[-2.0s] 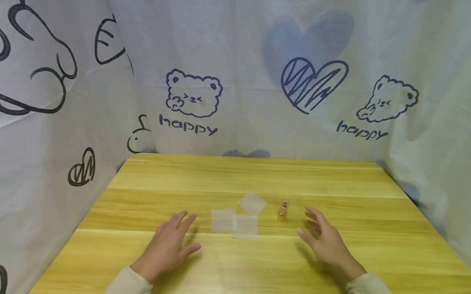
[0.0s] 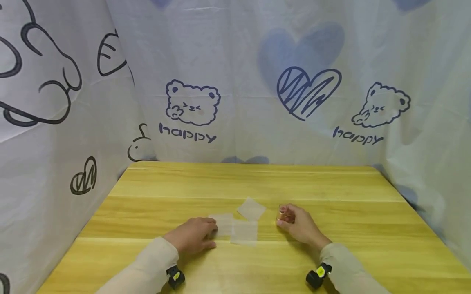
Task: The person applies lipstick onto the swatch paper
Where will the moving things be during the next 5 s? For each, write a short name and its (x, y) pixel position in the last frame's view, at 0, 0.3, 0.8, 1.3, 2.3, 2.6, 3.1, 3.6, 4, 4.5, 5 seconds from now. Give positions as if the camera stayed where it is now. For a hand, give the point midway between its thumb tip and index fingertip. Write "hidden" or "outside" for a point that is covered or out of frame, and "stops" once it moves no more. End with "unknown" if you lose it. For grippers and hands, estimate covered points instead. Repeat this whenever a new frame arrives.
red lipstick tube: (283, 217) (283, 216) (285, 212) (284, 208) (266, 212) (261, 213) (257, 215) (255, 217) (266, 214) (274, 214) (275, 212)
clear lipstick cap: (283, 210) (284, 209) (284, 204) (281, 202) (257, 210) (251, 213) (248, 215) (246, 218) (239, 216) (236, 223) (236, 240)
white swatch paper square: (222, 225) (217, 223) (211, 223) (207, 225) stops
left hand: (216, 233) (213, 231) (206, 230) (209, 227) (239, 212) (245, 211) (246, 215) (244, 217) (235, 215) (234, 222) (234, 240)
right hand: (274, 213) (275, 213) (276, 209) (274, 205) (260, 210) (256, 211) (251, 214) (251, 216) (263, 213) (270, 211) (268, 210)

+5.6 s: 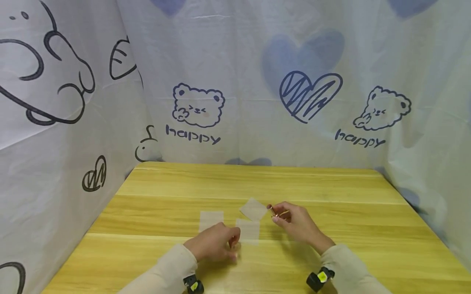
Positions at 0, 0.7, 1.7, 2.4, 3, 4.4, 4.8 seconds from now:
red lipstick tube: (276, 212) (272, 212) (262, 208) (259, 208) (258, 205) (255, 200) (256, 200)
left hand: (234, 248) (242, 227) (258, 201) (255, 198) (253, 193) (250, 190) (251, 189)
right hand: (268, 211) (266, 211) (258, 208) (259, 205) stops

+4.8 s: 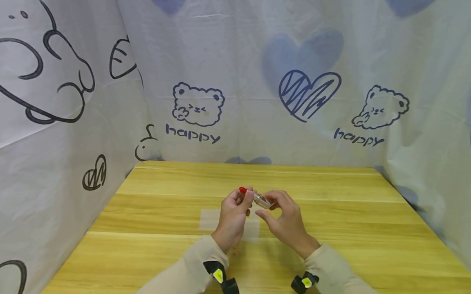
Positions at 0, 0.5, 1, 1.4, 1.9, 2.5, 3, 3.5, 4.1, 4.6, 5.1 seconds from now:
red lipstick tube: (256, 198) (254, 197) (254, 195) (248, 197) (238, 202) (233, 205) (224, 208) (222, 209) (222, 211) (221, 223) (221, 223)
left hand: (250, 187) (250, 187) (240, 191) (222, 201) (208, 216) (207, 217) stops
right hand: (257, 200) (258, 198) (258, 196) (251, 196) (241, 200) (235, 201) (225, 203) (222, 203) (223, 206) (224, 215) (223, 216)

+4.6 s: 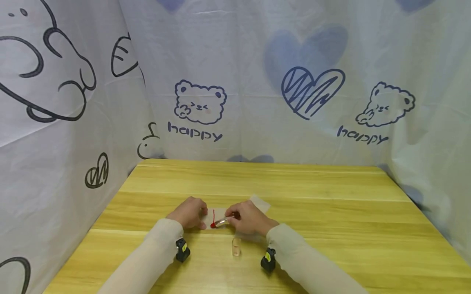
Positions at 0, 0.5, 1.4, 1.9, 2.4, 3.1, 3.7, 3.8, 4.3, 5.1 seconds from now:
red lipstick tube: (223, 221) (222, 221) (233, 213) (245, 208) (255, 204) (261, 203) (280, 198) (276, 198) (262, 198) (254, 202)
white swatch paper square: (245, 234) (245, 234) (245, 234) (245, 234) (245, 234) (252, 226) (249, 220) (248, 220) (246, 216) (246, 215)
white swatch paper square: (261, 203) (261, 203) (261, 203) (261, 203) (261, 203) (261, 203) (284, 208) (290, 206) stops
left hand: (207, 217) (207, 218) (208, 217) (215, 215) (235, 216) (242, 223) (241, 218) (241, 217) (238, 215) (237, 212)
right hand: (225, 214) (225, 214) (235, 207) (245, 203) (255, 200) (262, 198) (280, 194) (277, 194) (263, 195) (255, 198)

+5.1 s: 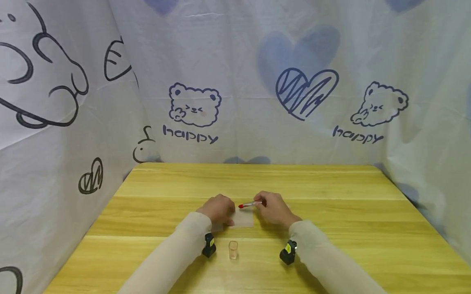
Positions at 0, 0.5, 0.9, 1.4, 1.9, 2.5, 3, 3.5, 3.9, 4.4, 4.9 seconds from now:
red lipstick tube: (250, 204) (249, 205) (248, 206) (249, 208) (249, 213) (249, 217) (252, 212) (256, 206) (260, 199) (268, 193) (276, 194)
left hand: (234, 214) (233, 215) (233, 215) (233, 215) (233, 214) (233, 215) (234, 214) (235, 211) (242, 208) (256, 212) (265, 214)
right hand: (251, 200) (248, 200) (247, 201) (248, 202) (249, 206) (249, 210) (252, 204) (257, 200) (260, 195) (268, 188) (276, 190)

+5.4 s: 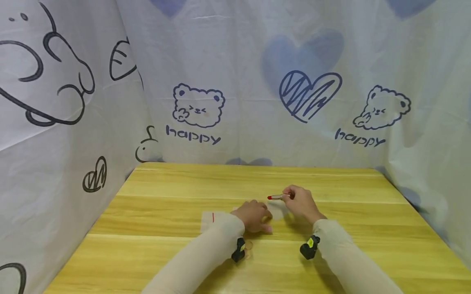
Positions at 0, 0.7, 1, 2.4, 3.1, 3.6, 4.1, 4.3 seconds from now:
red lipstick tube: (278, 197) (279, 201) (279, 202) (280, 207) (284, 216) (284, 216) (288, 209) (286, 209)
left hand: (269, 220) (263, 222) (263, 221) (261, 220) (262, 220) (261, 220) (261, 215) (257, 211)
right hand: (279, 192) (280, 197) (280, 197) (281, 202) (283, 208) (283, 207) (289, 204) (286, 204)

